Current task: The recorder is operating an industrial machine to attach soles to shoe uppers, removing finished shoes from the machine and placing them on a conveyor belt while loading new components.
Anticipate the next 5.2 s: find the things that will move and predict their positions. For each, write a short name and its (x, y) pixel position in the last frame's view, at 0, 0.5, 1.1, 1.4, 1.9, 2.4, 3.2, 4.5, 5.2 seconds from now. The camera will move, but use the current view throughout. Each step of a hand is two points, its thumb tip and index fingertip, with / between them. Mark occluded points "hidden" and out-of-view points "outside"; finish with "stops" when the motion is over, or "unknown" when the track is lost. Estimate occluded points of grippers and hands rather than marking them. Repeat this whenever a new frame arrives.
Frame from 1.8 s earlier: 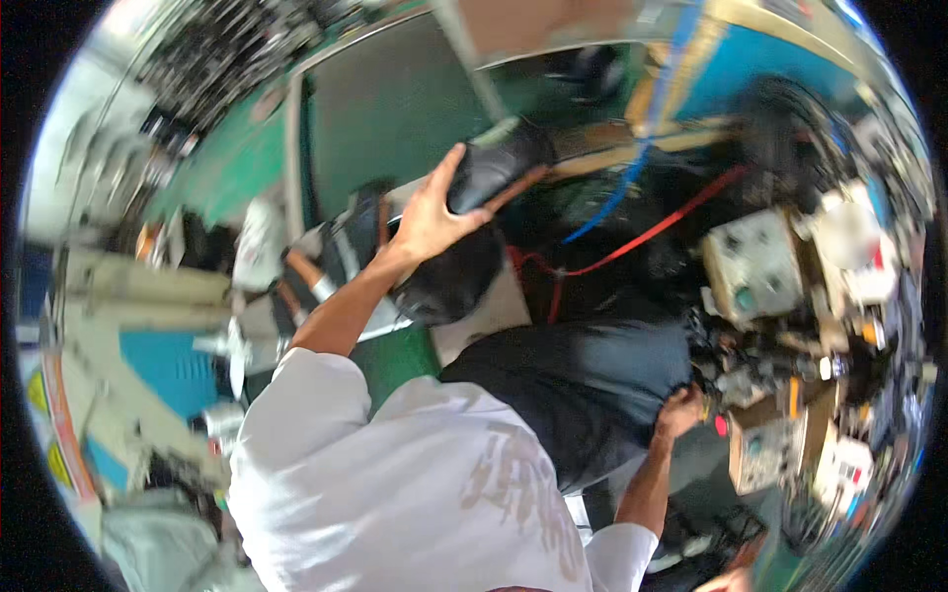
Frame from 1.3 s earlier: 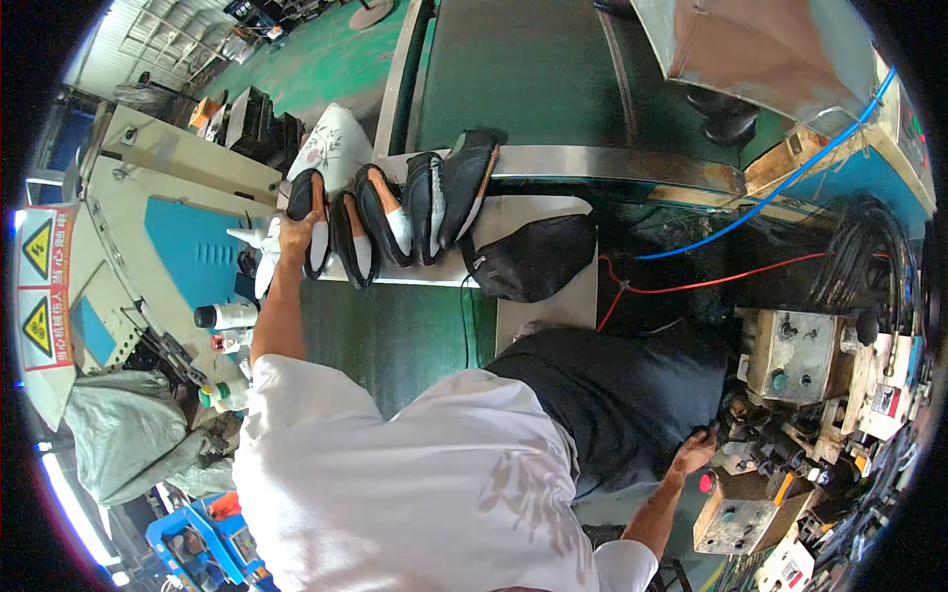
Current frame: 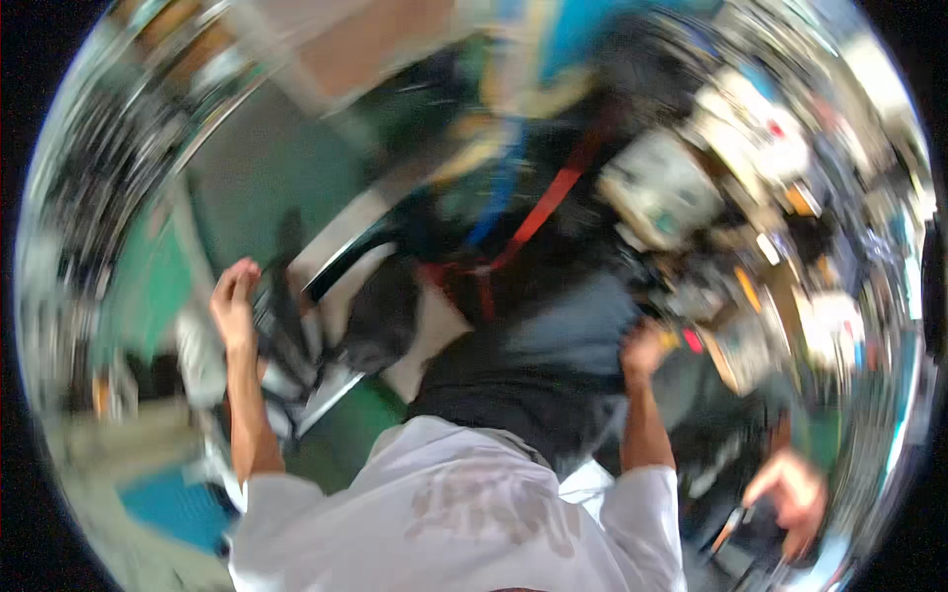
black shoe on last with tan and white bottom: hidden (578, 577) (578, 577) (585, 584) (563, 561) (636, 408) (617, 355) (757, 257) (751, 238)
left hand: (243, 270)/(248, 262) (731, 474)/(714, 466) (654, 485)/(663, 495) (554, 403)/(561, 411) (579, 441)/(582, 442) (646, 373)/(648, 364) (602, 306)/(601, 305) (582, 314)/(594, 305) (583, 311)/(593, 304)
right hand: (634, 329)/(638, 322) (592, 475)/(595, 472) (430, 560)/(433, 573) (520, 591)/outside (517, 545)/(512, 564) (590, 412)/(600, 401) (567, 387)/(614, 369) (704, 292)/(734, 261) (704, 257)/(733, 238)

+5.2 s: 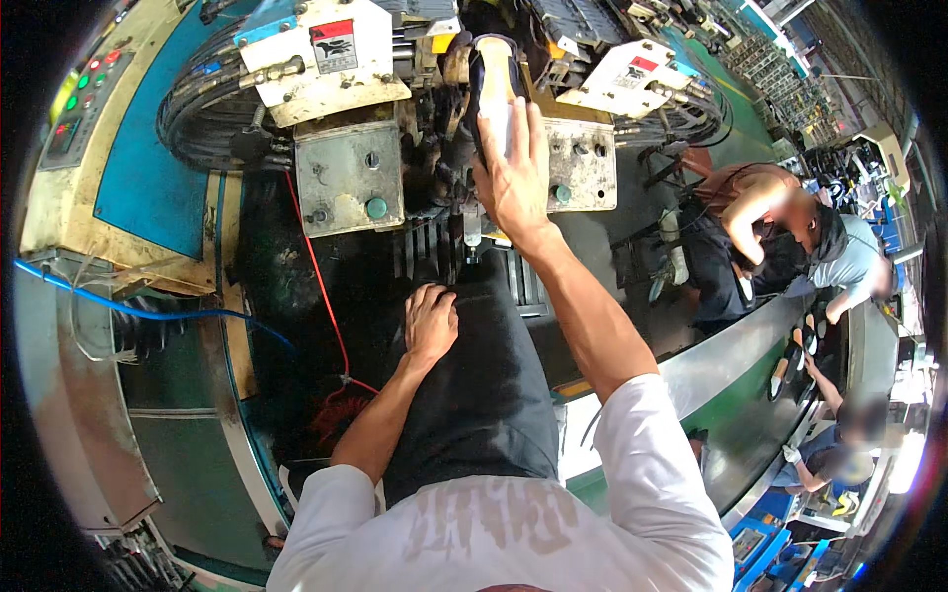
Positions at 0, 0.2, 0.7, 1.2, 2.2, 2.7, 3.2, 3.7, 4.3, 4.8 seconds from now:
black shoe on last with tan and white bottom: (495, 98) (484, 73) (483, 39) (479, 26) (495, 37) stops
black shoe on last with tan and white bottom: (700, 457) (700, 457) (700, 457) (700, 457) (700, 457) (680, 458) (636, 464) (516, 378) (501, 372) (496, 349)
left hand: (451, 311)/(452, 296) (446, 313)/(447, 298) (438, 312)/(439, 298) (434, 306)/(438, 294) (424, 294)/(431, 282) (362, 288)/(366, 281) (559, 353)/(567, 341) (498, 314)/(507, 297) (477, 309)/(482, 298) (474, 285)/(478, 281)
right hand: (481, 161)/(484, 112) (471, 124)/(475, 84) (468, 52)/(469, 25) (469, 60)/(472, 27) (572, 552)/(578, 554) (663, 468)/(688, 462) (622, 463)/(639, 462) (508, 399)/(519, 353) (498, 386)/(510, 346) (495, 409)/(482, 372)

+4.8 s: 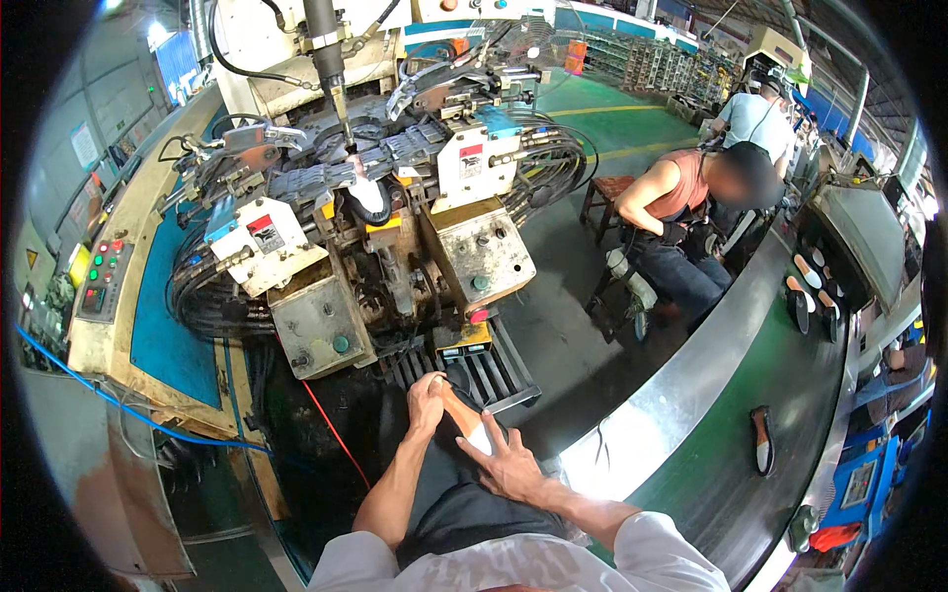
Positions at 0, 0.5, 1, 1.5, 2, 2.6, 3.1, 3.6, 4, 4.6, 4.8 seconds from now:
black shoe on last with tan and white bottom: (366, 194) (366, 194) (366, 194) (369, 259) (317, 416) (344, 471) (357, 476) (376, 433) (375, 393) (369, 450) (351, 484)
black shoe on last with tan and white bottom: (465, 420) (460, 425) (491, 398) (421, 236) (381, 233) (394, 225) (384, 236) (368, 187) stops
left hand: (438, 378)/(443, 375) (429, 380)/(439, 377) (401, 333)/(403, 341) (365, 249)/(372, 241) (285, 423)/(332, 406) (317, 475)/(360, 466) (330, 479)/(369, 471) (356, 442)/(391, 443) (369, 406)/(394, 399) (371, 458)/(367, 441) (351, 494)/(353, 475)
right hand: (486, 473)/(458, 442) (481, 481)/(456, 450) (497, 454)/(489, 419) (435, 299)/(417, 255) (393, 283)/(377, 248) (403, 277)/(390, 241) (386, 288)/(379, 246) (364, 231)/(360, 194) (354, 231)/(356, 192) (364, 393)/(364, 396) (338, 432)/(341, 421)

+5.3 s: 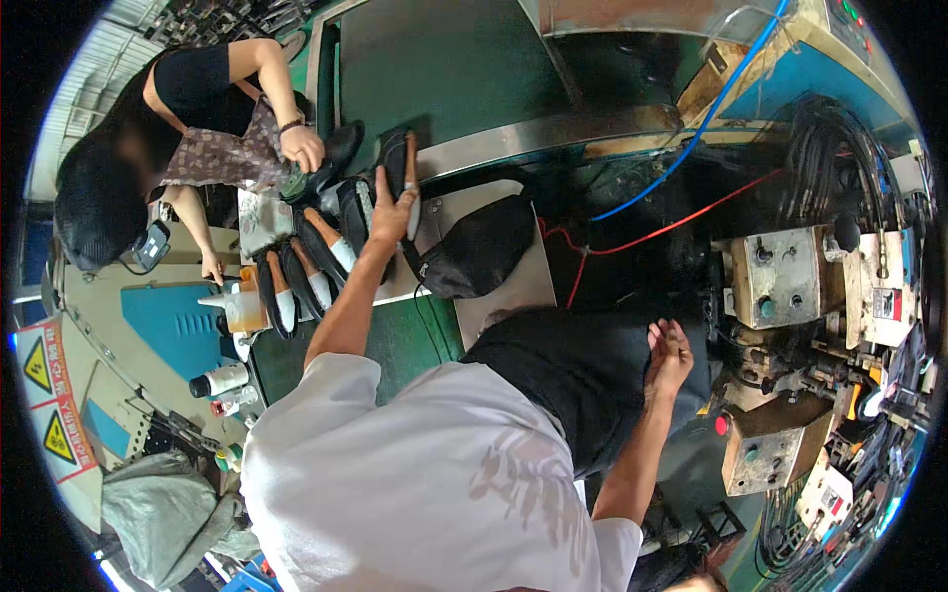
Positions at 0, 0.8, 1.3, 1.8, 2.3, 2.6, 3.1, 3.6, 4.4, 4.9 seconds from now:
black shoe on last with tan and white bottom: (398, 178) (398, 197) stops
black shoe on last with tan and white bottom: (877, 400) (877, 400) (877, 400) (877, 400) (877, 400) (877, 400) (841, 405) (841, 419) (673, 241) (359, 194)
left hand: (414, 191)/(379, 166) (659, 303)/(671, 288) (652, 381)/(657, 384) (657, 365)/(661, 366) (749, 346)/(752, 351) (839, 330)/(837, 331) (854, 374)/(838, 376) (812, 391)/(851, 371) (618, 288)/(633, 210) (372, 206)/(331, 181)
right hand: (673, 328)/(671, 318) (697, 404)/(706, 399) (675, 397)/(687, 398) (680, 379)/(693, 380) (680, 376)/(690, 377) (681, 375)/(690, 377) (684, 380)/(690, 381) (683, 385)/(690, 385) (661, 266)/(680, 244) (696, 367)/(703, 359)

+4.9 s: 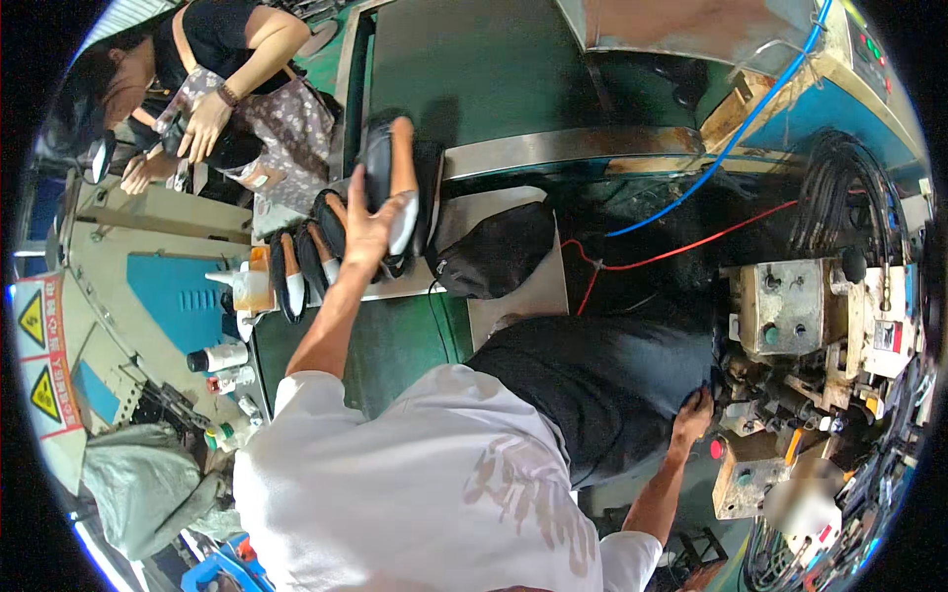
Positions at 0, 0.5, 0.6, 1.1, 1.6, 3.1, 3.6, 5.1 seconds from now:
black shoe on last with tan and white bottom: (390, 185) (362, 227) (351, 235) (351, 227) stops
black shoe on last with tan and white bottom: hidden hidden hidden hidden hidden (440, 564) (528, 555) (677, 457)
left hand: (402, 199)/(363, 169) (364, 222)/(341, 202) (380, 203)/(366, 190) (663, 372)/(669, 361) (655, 360)/(661, 353) (673, 366)/(677, 364) (640, 523)/(656, 529) (694, 436)/(696, 434)
right hand: (698, 390)/(705, 383) (700, 398)/(707, 395) (700, 395)/(708, 394) (699, 400)/(707, 402) (667, 433)/(675, 433) (425, 552)/(421, 571) (512, 537)/(507, 543) (609, 451)/(643, 448)

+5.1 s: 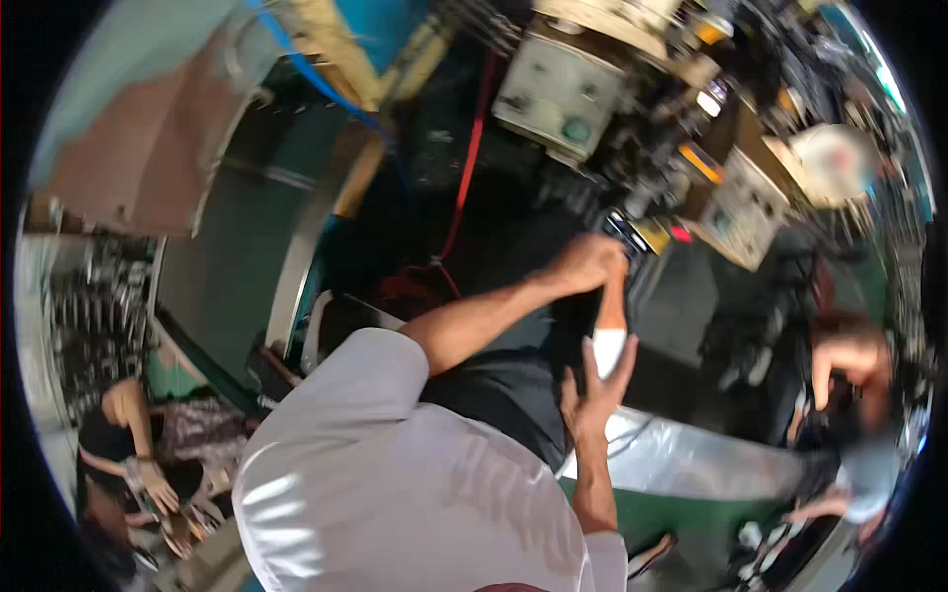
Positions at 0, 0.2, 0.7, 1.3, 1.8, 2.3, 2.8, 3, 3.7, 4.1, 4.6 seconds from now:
black shoe on last with tan and white bottom: (607, 308) (645, 305) (726, 92) (717, 99) (728, 83) (724, 28) (723, 23) (724, 34) (724, 34) (724, 34) hidden
black shoe on last with tan and white bottom: (649, 556) (649, 556) (649, 556) (649, 556) (649, 556) (649, 556) (649, 556) (649, 556) (649, 556) (655, 546) (634, 535)
left hand: (617, 263)/(618, 257) (585, 230)/(585, 218) (565, 235)/(562, 226) (575, 234)/(568, 214) (566, 232)/(561, 220) (544, 226)/(543, 208) (543, 222)/(542, 205) (546, 220)/(546, 204) (535, 192)/(535, 179) (434, 154)/(433, 148) (592, 227)/(598, 219)
right hand: (565, 368)/(579, 337) (612, 367)/(636, 333) (696, 133)/(714, 102) (688, 123)/(710, 97) (683, 114)/(708, 83) (684, 51)/(706, 22) (682, 55)/(701, 18) (667, 200)/(691, 164) (557, 557)/(563, 569) (630, 543)/(649, 552) (618, 516)/(616, 531)

